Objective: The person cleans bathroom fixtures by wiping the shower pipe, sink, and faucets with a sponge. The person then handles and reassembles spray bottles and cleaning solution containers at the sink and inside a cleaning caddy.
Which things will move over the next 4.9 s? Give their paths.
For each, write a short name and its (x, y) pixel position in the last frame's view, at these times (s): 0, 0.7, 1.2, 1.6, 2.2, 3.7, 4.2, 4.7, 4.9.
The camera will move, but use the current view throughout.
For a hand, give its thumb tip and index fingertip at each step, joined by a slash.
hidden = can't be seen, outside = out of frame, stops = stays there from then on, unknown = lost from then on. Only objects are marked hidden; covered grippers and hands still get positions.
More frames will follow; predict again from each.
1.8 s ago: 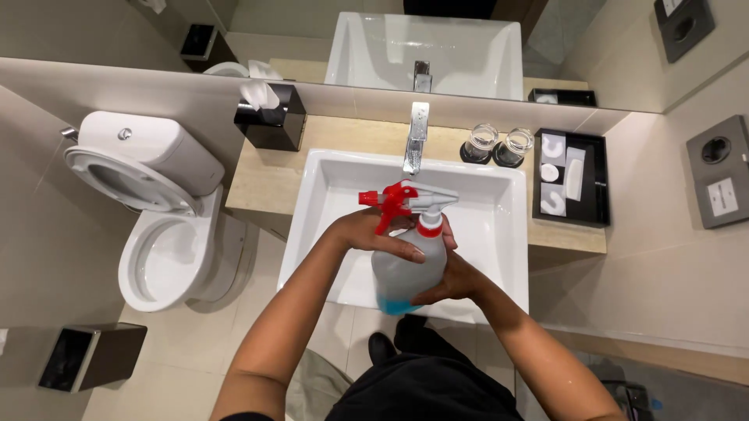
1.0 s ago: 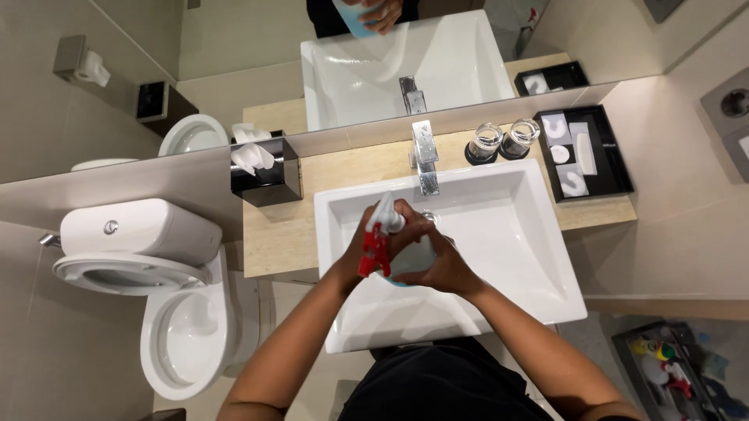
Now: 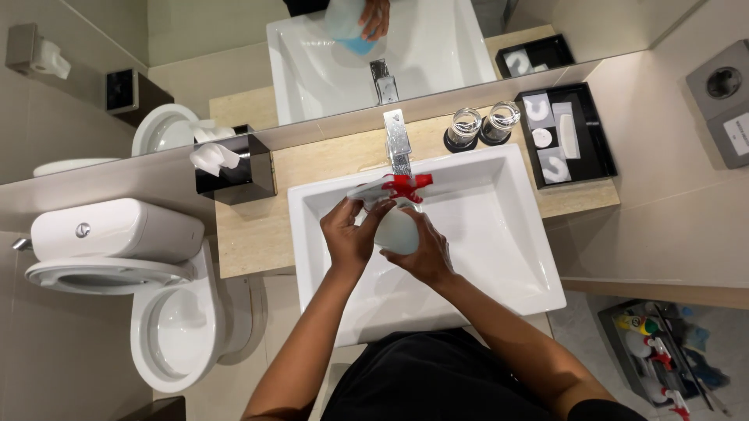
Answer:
translucent spray bottle with blue liquid: (397, 232) (432, 217) (437, 211) (438, 211) (437, 211) (432, 218) stops
red and white spray trigger head: (396, 187) (344, 170) (355, 150) (357, 151) (355, 156) (360, 159) stops
left hand: (385, 203)/(375, 203) (362, 151)/(383, 154) (370, 133)/(379, 142) (370, 131)/(380, 142) (373, 138)/(391, 144) (376, 140)/(398, 142) stops
right hand: (382, 254)/(403, 209) (433, 238)/(433, 193) (444, 231)/(428, 192) (446, 230)/(426, 194) (444, 231)/(424, 194) (438, 237)/(421, 198) stops

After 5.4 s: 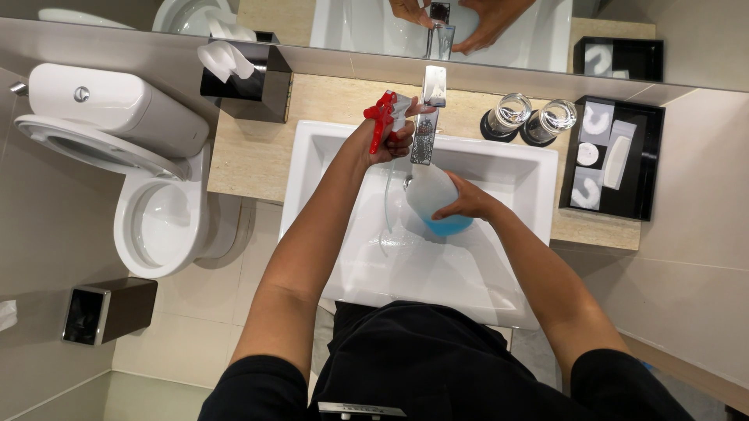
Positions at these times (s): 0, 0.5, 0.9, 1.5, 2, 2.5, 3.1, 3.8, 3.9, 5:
red and white spray trigger head: (384, 116) (385, 116) (389, 116) (397, 112) (396, 114) (397, 113) (408, 109) stops

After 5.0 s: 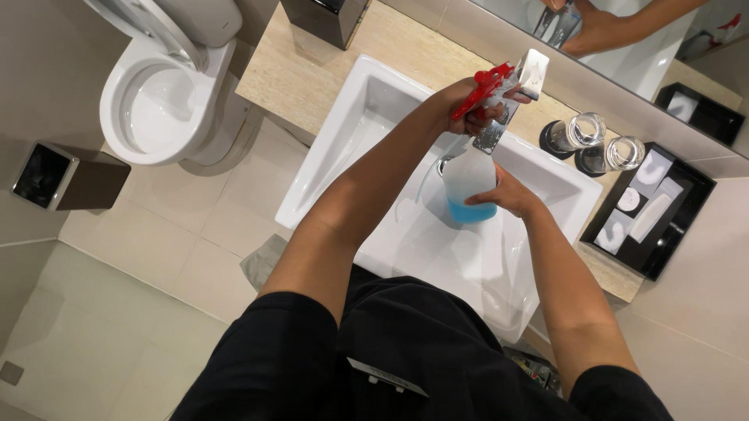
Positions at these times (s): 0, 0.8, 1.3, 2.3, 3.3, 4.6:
translucent spray bottle with blue liquid: (470, 187) (471, 187) (470, 187) (470, 187) (468, 191) (381, 194)
red and white spray trigger head: (488, 88) (493, 88) (491, 90) (489, 92) (481, 117) outside
left hand: (505, 75)/(524, 102) (505, 74)/(527, 103) (509, 77)/(526, 105) (508, 82)/(525, 106) (503, 103)/(505, 121) outside
right hand: (470, 206)/(470, 161) (469, 206)/(469, 162) (469, 205)/(471, 159) (468, 205)/(472, 156) (464, 211)/(470, 163) (358, 219)/(411, 169)

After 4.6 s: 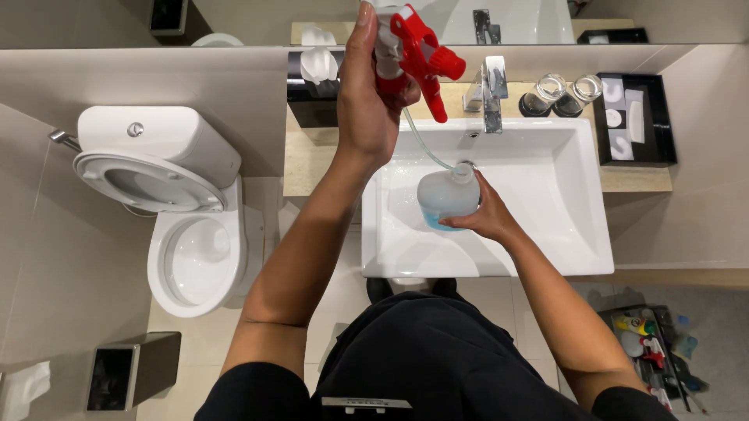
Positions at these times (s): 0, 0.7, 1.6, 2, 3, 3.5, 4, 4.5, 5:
translucent spray bottle with blue liquid: (448, 199) (466, 192) (511, 176) (504, 187) (506, 184) (418, 185) (254, 189) (181, 140) (139, 118)
red and white spray trigger head: (410, 49) (521, 94) (587, 64) (634, 90) (544, 43) (427, 65) (247, 98) (192, 97) (143, 103)
left hand: (357, 22)/(409, 38) (506, 135)/(498, 114) (540, 123)/(533, 86) (601, 120)/(582, 66) (547, 129)/(534, 80) (428, 136)/(433, 89) (231, 143)/(233, 97) (103, 139)/(93, 122) (183, 198)/(183, 189)
right hand: (443, 225)/(458, 171) (456, 216)/(470, 154) (509, 204)/(511, 134) (517, 218)/(500, 144) (507, 209)/(498, 133) (418, 213)/(414, 132) (252, 210)/(249, 155) (177, 155)/(189, 106) (146, 136)/(146, 88)

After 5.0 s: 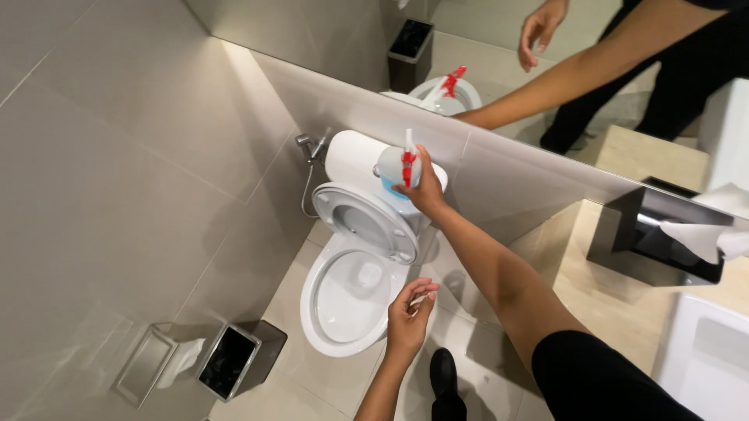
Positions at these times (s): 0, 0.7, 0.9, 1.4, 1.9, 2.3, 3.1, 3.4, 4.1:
translucent spray bottle with blue liquid: (397, 172) hidden hidden hidden hidden hidden hidden hidden (362, 152)
left hand: (429, 295)/(429, 281) outside outside outside outside outside outside outside unknown
right hand: (393, 190)/(419, 146) outside outside outside outside outside outside outside outside

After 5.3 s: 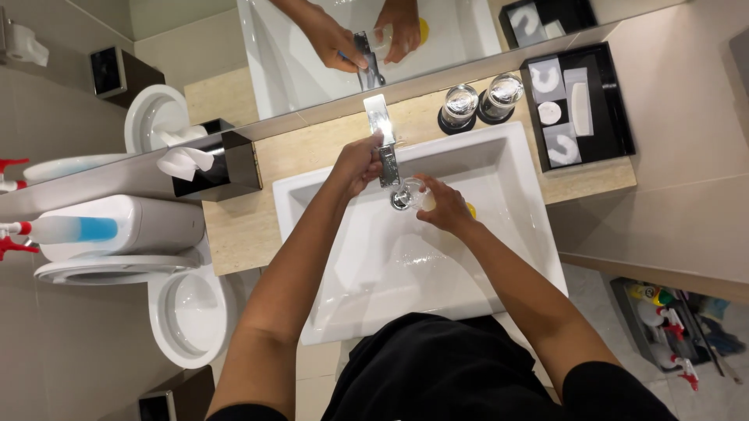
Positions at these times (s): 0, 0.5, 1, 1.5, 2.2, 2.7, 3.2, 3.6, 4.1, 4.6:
chrome faucet lever: (378, 118) (380, 114) (376, 114) (369, 116) (361, 121) (354, 125) (354, 125) (347, 128) stops
left hand: (380, 130)/(381, 147) (372, 126)/(383, 138) (372, 127)/(382, 139) (371, 128)/(383, 140) (371, 130)/(381, 140) (372, 128)/(382, 138) (373, 128)/(383, 139) (375, 130)/(384, 139) (380, 126)/(389, 133) (382, 125)/(390, 133)

